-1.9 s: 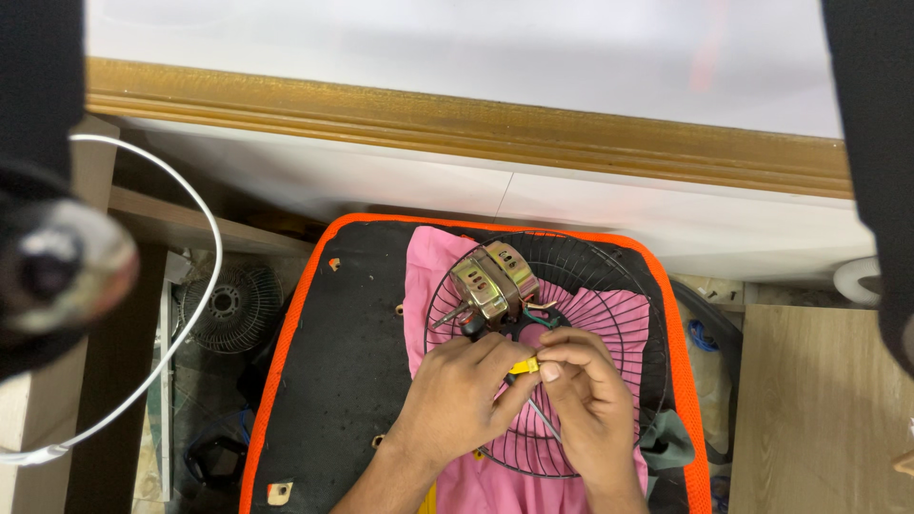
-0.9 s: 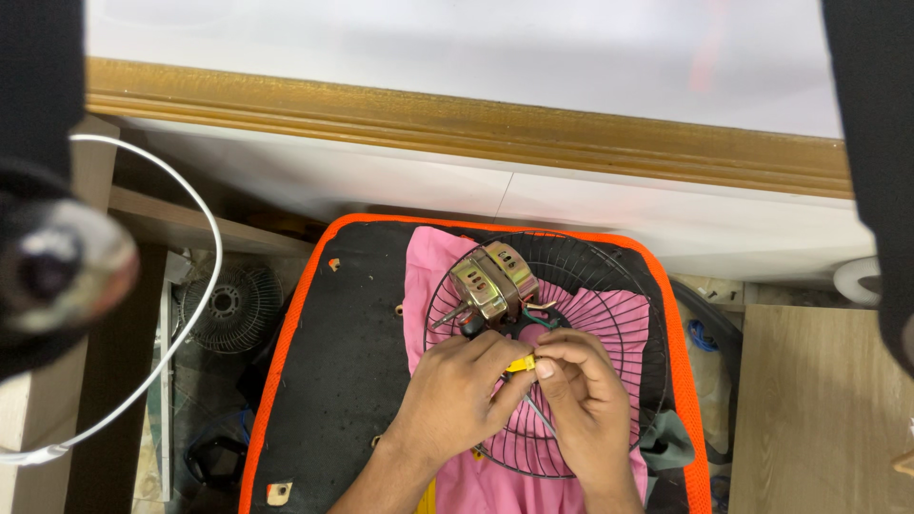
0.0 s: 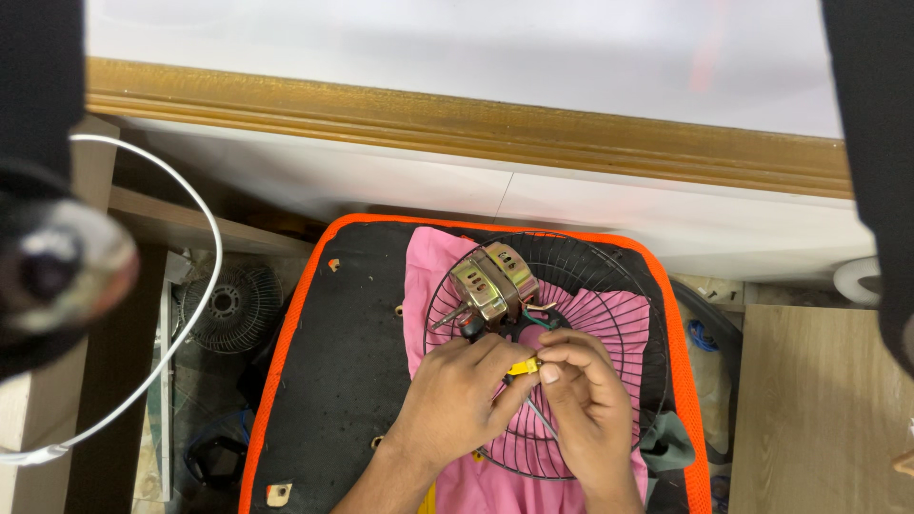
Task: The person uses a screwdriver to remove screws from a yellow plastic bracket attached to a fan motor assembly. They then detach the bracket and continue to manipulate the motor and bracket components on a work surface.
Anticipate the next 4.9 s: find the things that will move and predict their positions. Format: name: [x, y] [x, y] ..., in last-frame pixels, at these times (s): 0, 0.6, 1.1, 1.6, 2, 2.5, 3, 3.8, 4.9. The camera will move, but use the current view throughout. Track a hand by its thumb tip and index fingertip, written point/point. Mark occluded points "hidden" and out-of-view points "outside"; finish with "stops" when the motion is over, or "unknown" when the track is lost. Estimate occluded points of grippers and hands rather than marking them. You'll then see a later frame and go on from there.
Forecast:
yellow plastic bracket: [523, 367] [521, 367] [522, 367] [523, 366] [520, 365] [462, 344] [467, 368] [498, 376] [486, 385]
red and black screwdriver: [536, 408] [536, 408] [536, 408] [536, 408] [536, 408] [519, 366] [616, 330] [632, 326] [630, 328]
left hand: [537, 380]/[523, 360] [537, 380]/[522, 359] [537, 380]/[525, 359] [536, 378]/[524, 358] [533, 374]/[527, 351] [467, 357]/[484, 316] [483, 377]/[492, 339] [494, 378]/[497, 358] [521, 389]/[514, 361]
right hand: [544, 371]/[542, 357] [541, 366]/[540, 354] [544, 365]/[542, 355] [544, 367]/[540, 356] [555, 358]/[546, 344] [507, 386]/[519, 366] [597, 342]/[580, 330] [590, 335]/[600, 300] [585, 342]/[598, 303]

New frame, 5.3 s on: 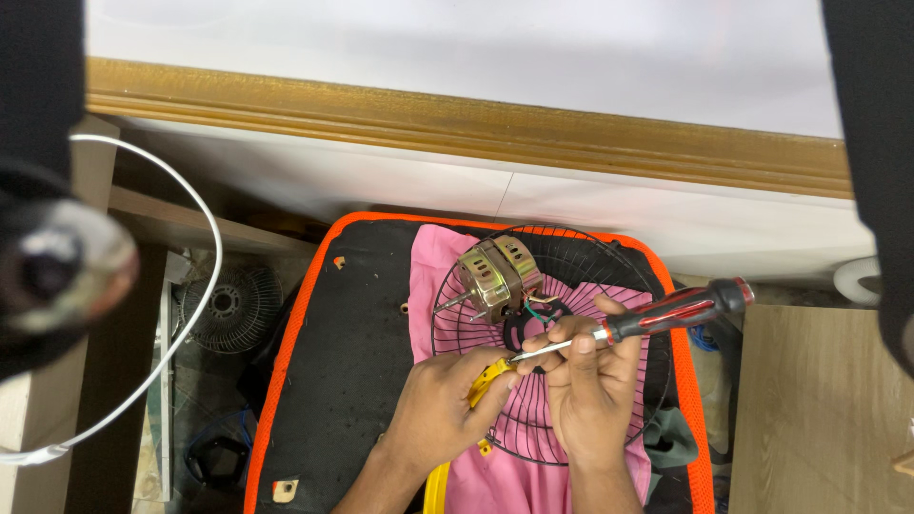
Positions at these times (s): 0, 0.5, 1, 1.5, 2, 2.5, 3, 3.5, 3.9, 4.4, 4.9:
red and black screwdriver: [636, 323] [632, 321] [626, 318] [623, 313] [620, 315] [618, 316] [622, 337] [616, 329] stops
left hand: [515, 379]/[507, 361] [512, 379]/[507, 358] [510, 385]/[503, 365] [513, 389]/[506, 368] [511, 388]/[507, 365] [511, 390]/[505, 371] [508, 389]/[499, 366] [507, 389]/[495, 372] [507, 395]/[497, 375] stops
right hand: [587, 338]/[600, 300] [584, 339]/[600, 295] [555, 354]/[546, 339] [539, 357]/[538, 324] [528, 353]/[534, 331] [525, 356]/[537, 339] [524, 361]/[533, 346] [527, 362]/[529, 346] [529, 366]/[529, 338] [519, 364]/[529, 344] [521, 361]/[531, 347]

